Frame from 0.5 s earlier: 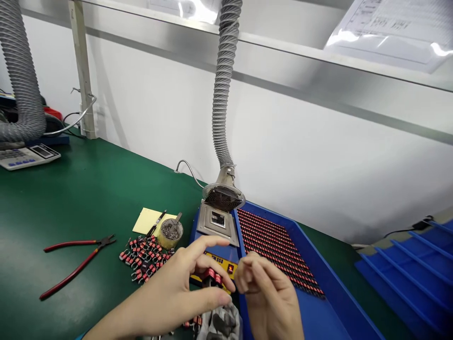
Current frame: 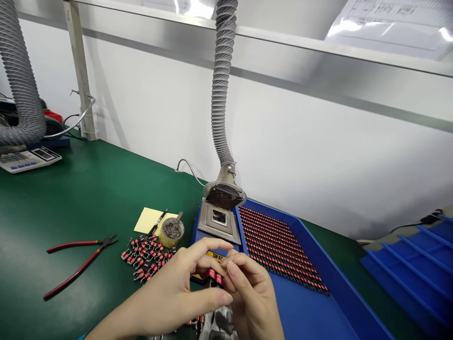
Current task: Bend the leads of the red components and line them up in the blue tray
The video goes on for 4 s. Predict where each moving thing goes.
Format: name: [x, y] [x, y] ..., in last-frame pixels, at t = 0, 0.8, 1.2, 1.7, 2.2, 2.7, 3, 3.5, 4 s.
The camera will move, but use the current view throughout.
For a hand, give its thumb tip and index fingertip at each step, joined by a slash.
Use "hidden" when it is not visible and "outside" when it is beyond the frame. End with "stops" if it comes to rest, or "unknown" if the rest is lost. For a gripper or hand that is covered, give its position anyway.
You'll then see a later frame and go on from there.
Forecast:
pair of red and black coil components: [216, 277] [206, 264] [201, 260] [199, 262] [197, 264] [195, 260] [195, 260] [200, 267] [202, 273]
left hand: [228, 296]/[230, 248] [218, 266]/[228, 264] [219, 259]/[219, 273] [215, 250]/[214, 266] [219, 259]/[220, 275] [219, 254]/[219, 270] [218, 253]/[219, 270] [220, 261]/[222, 274] [220, 265]/[224, 279]
right hand: [227, 260]/[225, 276] [226, 260]/[219, 269] [222, 257]/[219, 265] [224, 259]/[220, 268] [222, 261]/[223, 269] [221, 264]/[220, 273] [219, 263]/[218, 272] [229, 271]/[226, 265] [231, 275]/[227, 270]

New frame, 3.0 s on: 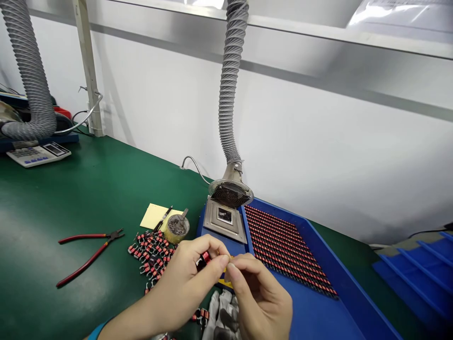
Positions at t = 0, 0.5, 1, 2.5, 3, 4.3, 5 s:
pair of red and black coil components: [204, 258] [208, 265] [210, 272] hidden hidden [220, 254] [201, 264]
left hand: [227, 252]/[228, 269] [229, 260]/[231, 273] [230, 264]/[234, 278] [231, 268]/[238, 285] [232, 271]/[237, 287] [233, 268]/[233, 231] [191, 214]/[193, 221]
right hand: [228, 262]/[228, 271] [239, 271]/[237, 264] [241, 275]/[238, 270] [259, 273]/[251, 297] [257, 271]/[245, 300] [241, 260]/[238, 259] [208, 264]/[209, 260]

